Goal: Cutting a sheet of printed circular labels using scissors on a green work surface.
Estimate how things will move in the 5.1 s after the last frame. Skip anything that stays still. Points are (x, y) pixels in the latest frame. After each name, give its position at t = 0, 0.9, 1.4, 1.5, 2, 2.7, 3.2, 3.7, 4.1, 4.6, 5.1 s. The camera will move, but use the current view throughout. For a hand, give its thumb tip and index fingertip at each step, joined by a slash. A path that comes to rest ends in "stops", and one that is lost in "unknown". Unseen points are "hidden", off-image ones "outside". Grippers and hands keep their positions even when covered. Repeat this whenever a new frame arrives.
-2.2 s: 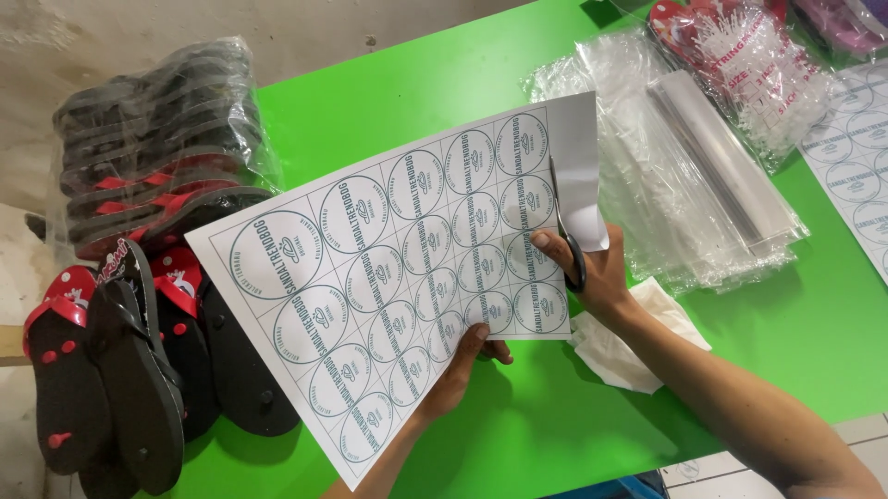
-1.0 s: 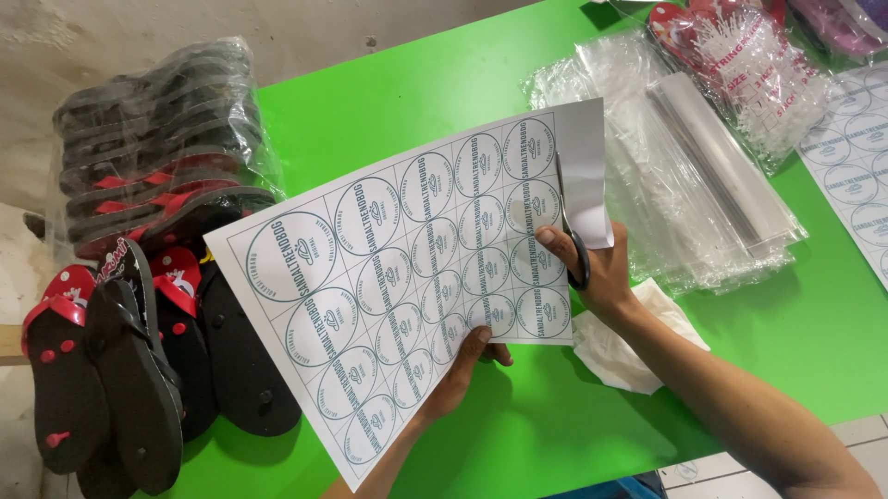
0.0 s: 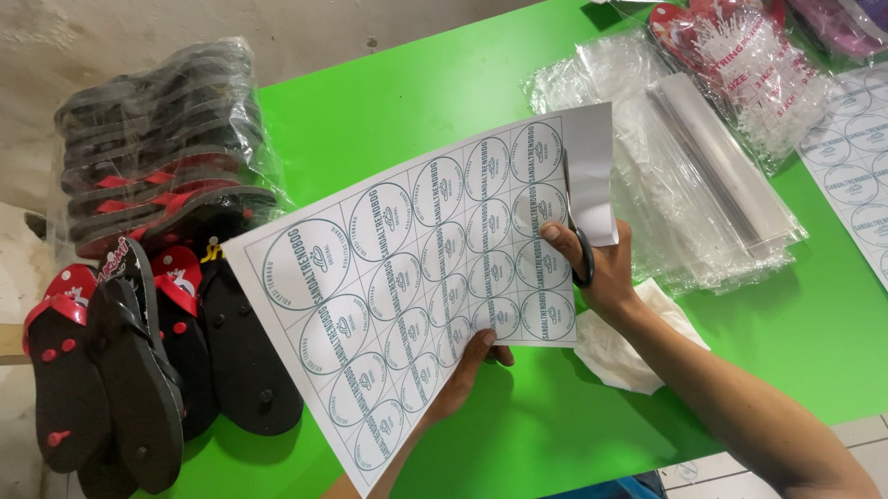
sheet of printed circular labels: (430, 277) (433, 277) (437, 279) (437, 280) (443, 281) (443, 280) (451, 283) (451, 283) (462, 283) stops
black-handled scissors: (572, 227) (575, 226) (579, 223) (580, 222) (583, 219) (583, 218) (586, 217) (587, 216) (591, 213) stops
blank white paper strip: (592, 187) (597, 186) (600, 185) (600, 185) (603, 184) (605, 183) (608, 183) (608, 183) (612, 183) stops
left hand: (485, 331)/(507, 361) (487, 332)/(509, 360) (488, 332)/(507, 362) (487, 331)/(508, 362) (490, 333)/(510, 361) (490, 331)/(508, 361) (490, 334)/(509, 360) (447, 330)/(463, 351) (447, 337)/(461, 357) (494, 336)/(509, 362) (497, 340)/(512, 366)
right hand: (546, 228)/(554, 242) (548, 226)/(552, 232) (553, 224)/(553, 223) (551, 224)/(554, 224) (556, 220)/(557, 220) (556, 219)/(559, 218) (540, 206)/(559, 237) (540, 205)/(558, 234) (541, 202)/(562, 233) (564, 215)/(563, 204) (565, 209)/(563, 201)

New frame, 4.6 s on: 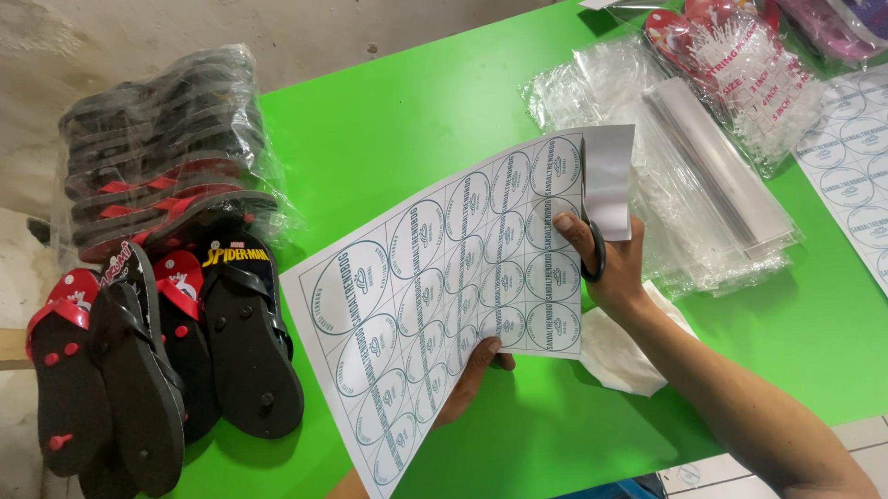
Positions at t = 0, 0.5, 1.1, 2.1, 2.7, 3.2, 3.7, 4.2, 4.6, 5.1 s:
sheet of printed circular labels: (452, 288) (457, 289) (452, 289) (468, 294) (457, 292) (450, 286) (448, 284) (446, 284) (446, 283) (335, 229)
black-handled scissors: (586, 218) (588, 214) (588, 214) (593, 211) (594, 211) (593, 210) (593, 209) (592, 209) (591, 209) (549, 247)
blank white paper strip: (609, 187) (612, 186) (612, 186) (617, 188) (617, 188) (617, 187) (618, 186) (623, 162) (619, 193) (547, 230)
left hand: (492, 340)/(508, 366) (496, 344)/(511, 370) (492, 338)/(506, 364) (496, 347)/(510, 374) (499, 349)/(511, 373) (498, 348)/(510, 372) (497, 347)/(509, 373) (497, 347)/(509, 373) (495, 347)/(508, 374) (411, 287)/(433, 298)
right hand: (561, 219)/(560, 208) (561, 213)/(560, 206) (561, 212)/(558, 207) (567, 210)/(567, 207) (566, 211)/(571, 224) (566, 210)/(565, 212) (565, 210)/(565, 214) (564, 209)/(563, 211) (562, 210)/(566, 222) (529, 266)/(552, 279)

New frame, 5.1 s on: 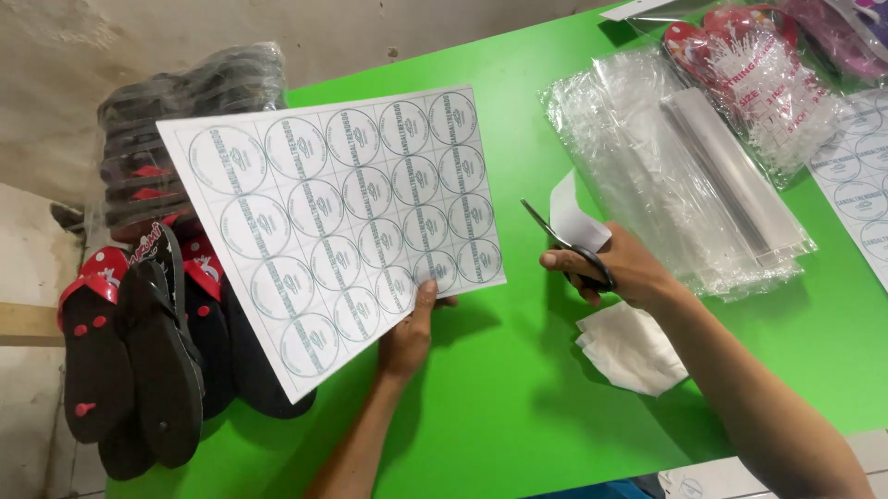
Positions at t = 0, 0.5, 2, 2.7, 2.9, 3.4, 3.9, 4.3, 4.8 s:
sheet of printed circular labels: (358, 219) (363, 209) (341, 170) (445, 173) (472, 148) (395, 159) (323, 147) (336, 158) (344, 156)
black-handled scissors: (566, 245) (568, 244) (535, 228) (568, 203) (580, 200) (541, 215) (519, 252) (515, 264) (515, 264)
blank white paper strip: (573, 219) (520, 192) (478, 212) stops
left hand: (428, 279)/(449, 291) (405, 277)/(404, 269) (339, 265)/(355, 262) (348, 294)/(388, 240) (402, 372)/(436, 267) (419, 236)/(478, 253) (388, 223)/(435, 228) (404, 232)/(441, 236) (406, 232)/(443, 238)
right hand: (545, 263)/(568, 277) (560, 216)/(555, 234) (541, 246)/(542, 219) (519, 220)/(535, 192) (534, 209)/(550, 187) (501, 223)/(509, 206) (494, 268)/(499, 255) (493, 285)/(495, 269) (494, 284)/(496, 270)

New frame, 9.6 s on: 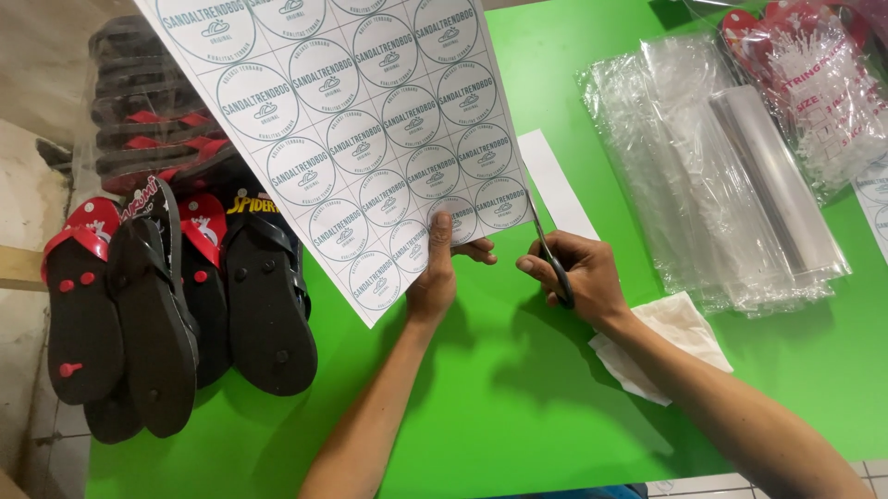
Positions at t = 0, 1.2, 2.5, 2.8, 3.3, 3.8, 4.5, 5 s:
sheet of printed circular labels: (368, 118) (382, 120) (387, 121) (389, 121) (398, 138) (366, 125) (366, 125) (376, 127)
left hand: (441, 215)/(477, 227) (449, 213)/(486, 234) (455, 217)/(489, 242) (455, 216)/(491, 241) (481, 219)/(501, 229) (479, 230)/(492, 239) (481, 231)/(495, 252) (478, 229)/(492, 250)

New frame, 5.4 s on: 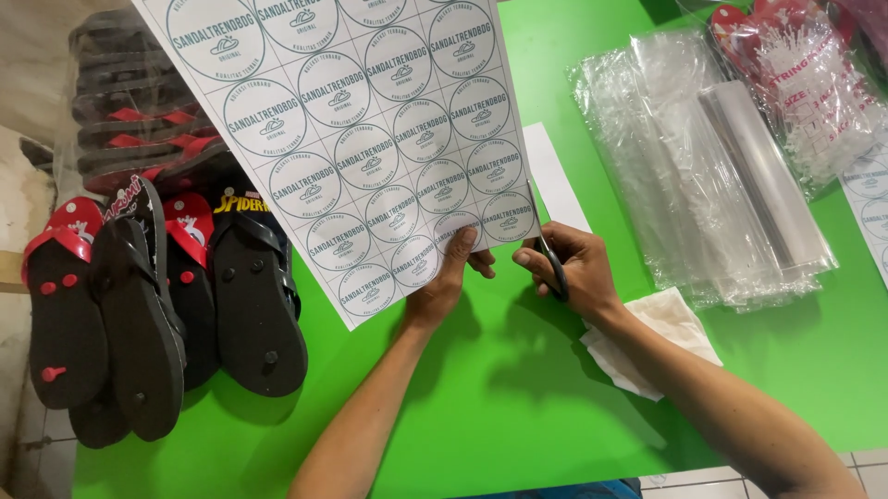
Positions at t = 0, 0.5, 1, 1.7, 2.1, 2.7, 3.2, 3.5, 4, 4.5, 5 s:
sheet of printed circular labels: (372, 122) (394, 123) (393, 122) (398, 120) (408, 121) (404, 122) (403, 122) (403, 123) (408, 122) stops
left hand: (473, 227)/(487, 249) (480, 234)/(494, 249) (481, 232)/(494, 249) (482, 232)/(494, 252) (484, 233)/(496, 252) (483, 234)/(499, 258) (483, 233)/(496, 257) (485, 235)/(498, 255) (486, 233)/(502, 257) (487, 230)/(502, 262) (499, 241)/(500, 259)

